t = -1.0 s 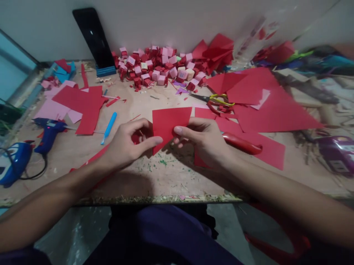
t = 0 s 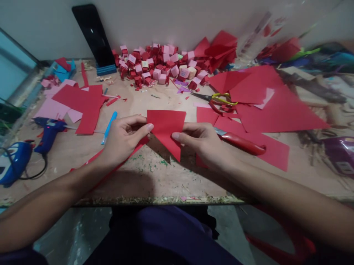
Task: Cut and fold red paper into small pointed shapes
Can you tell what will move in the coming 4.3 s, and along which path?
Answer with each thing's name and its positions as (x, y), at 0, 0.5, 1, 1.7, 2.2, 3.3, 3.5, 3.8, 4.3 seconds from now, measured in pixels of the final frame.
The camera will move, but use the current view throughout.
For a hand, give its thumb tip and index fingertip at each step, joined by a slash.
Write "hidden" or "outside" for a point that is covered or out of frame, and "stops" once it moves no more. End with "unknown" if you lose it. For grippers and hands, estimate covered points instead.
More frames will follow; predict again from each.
small pointed red paper piece: (166, 130) (168, 138) (165, 141) (166, 147) (166, 147) (165, 151) (163, 148) (164, 152) (161, 146)
left hand: (154, 124)/(150, 127) (149, 127)/(154, 128) (156, 135)/(159, 139) (161, 138)/(159, 149) (158, 139)/(158, 148) (160, 142)/(159, 150) (159, 141)/(158, 148) (159, 143)/(158, 150) (162, 137)/(151, 146)
right hand: (170, 133)/(174, 140) (177, 132)/(171, 129) (179, 133)/(167, 130) (169, 138)/(167, 145) (169, 134)/(170, 144) (166, 138)/(172, 151) (167, 136)/(173, 146) (163, 142)/(168, 150) (164, 146)/(162, 137)

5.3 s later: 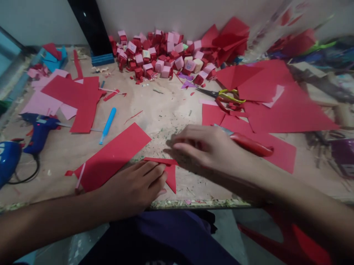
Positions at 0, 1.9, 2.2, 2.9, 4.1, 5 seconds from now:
small pointed red paper piece: (168, 170) (167, 163) (168, 164) (167, 163) (163, 157) (158, 115)
red utility knife: (247, 143) (179, 167) (178, 168) (193, 172) (218, 159) (232, 142)
left hand: (161, 185)/(164, 175) (160, 198)/(161, 173) (160, 201)/(160, 176) (158, 199)/(161, 176) (152, 182)/(163, 172) (164, 114)/(152, 100)
right hand: (177, 144)/(175, 145) (184, 165)/(174, 161) (186, 163)/(174, 161) (202, 171)/(186, 159) (226, 162)/(214, 153) (173, 115)/(163, 111)

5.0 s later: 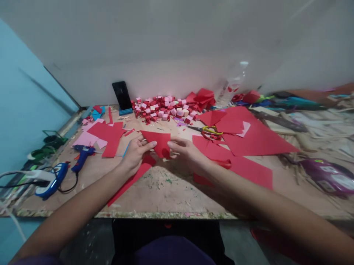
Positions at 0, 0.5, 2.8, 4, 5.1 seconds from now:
small pointed red paper piece: (159, 143) (161, 152) (164, 170) hidden hidden
red utility knife: (221, 162) (221, 162) (221, 162) (199, 156) (171, 141)
rectangular red paper strip: (202, 153) (202, 153) (202, 153) (202, 153) (198, 162)
left hand: (161, 142)/(156, 135) (161, 149)/(158, 145) (167, 169)/(167, 167) (115, 131)/(112, 117) (162, 160)/(160, 162)
right hand: (166, 142)/(162, 141) (164, 151)/(163, 157) unknown

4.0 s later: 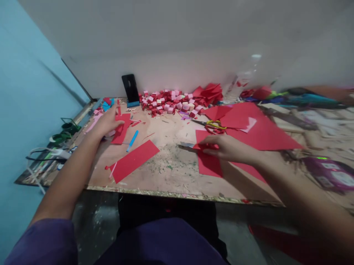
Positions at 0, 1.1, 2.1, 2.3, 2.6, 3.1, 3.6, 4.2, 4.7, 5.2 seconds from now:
red utility knife: (200, 147) (171, 131) stops
rectangular red paper strip: (207, 158) (199, 151) (166, 177) (170, 172) stops
long slanted red paper strip: (246, 166) (246, 166) (246, 166) (200, 158) (197, 158) (198, 157) (197, 157) (196, 159) (199, 151) (159, 139)
left hand: (123, 121)/(122, 108) (165, 148)/(164, 150) (153, 182)/(154, 182) (160, 185)/(160, 178) (134, 176)/(136, 174) (117, 174)/(114, 165) (114, 172)/(113, 162) (98, 163)/(97, 158) unknown
right hand: (203, 148)/(199, 148) (204, 171)/(199, 167) (212, 169)/(207, 163) (200, 176)/(190, 168) (207, 175)/(199, 166) (208, 175)/(199, 166) (208, 174)/(201, 166) (210, 172)/(204, 164) (212, 156)/(206, 151) (177, 129)/(173, 133)

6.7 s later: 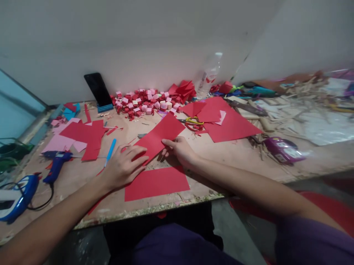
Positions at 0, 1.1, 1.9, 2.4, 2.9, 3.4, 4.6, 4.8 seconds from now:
long slanted red paper strip: (157, 140) (153, 140) (151, 148) (150, 148) (149, 148) (148, 150) (143, 136) (173, 188)
left hand: (143, 164)/(148, 159) (149, 165)/(141, 166) (147, 163)/(142, 169) (146, 162)/(142, 171) (144, 160)/(141, 168) (143, 158)/(140, 168) (134, 159)/(135, 169) (139, 179)/(148, 176)
right hand: (159, 139)/(162, 145) (149, 153)/(150, 154) (147, 158)/(149, 161) (146, 160)/(148, 164) (149, 153)/(153, 165) (148, 154)/(151, 167) (143, 167)/(146, 178) unknown

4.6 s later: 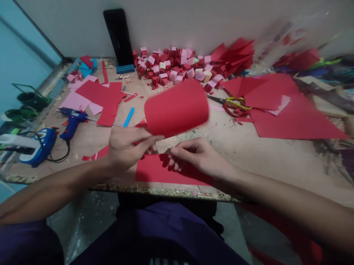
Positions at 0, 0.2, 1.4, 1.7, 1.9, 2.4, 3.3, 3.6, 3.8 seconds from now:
long slanted red paper strip: (177, 109) (208, 186) (168, 181) (170, 181) (170, 180) (173, 181) (154, 153) (167, 151) (174, 154)
left hand: (160, 137)/(158, 149) (161, 162)/(173, 161) (173, 160)/(162, 168) (173, 158)/(161, 166) (172, 155)/(159, 164) (173, 159)/(161, 168) (157, 154)/(154, 161) (167, 174)/(171, 163) (166, 166)/(172, 162)

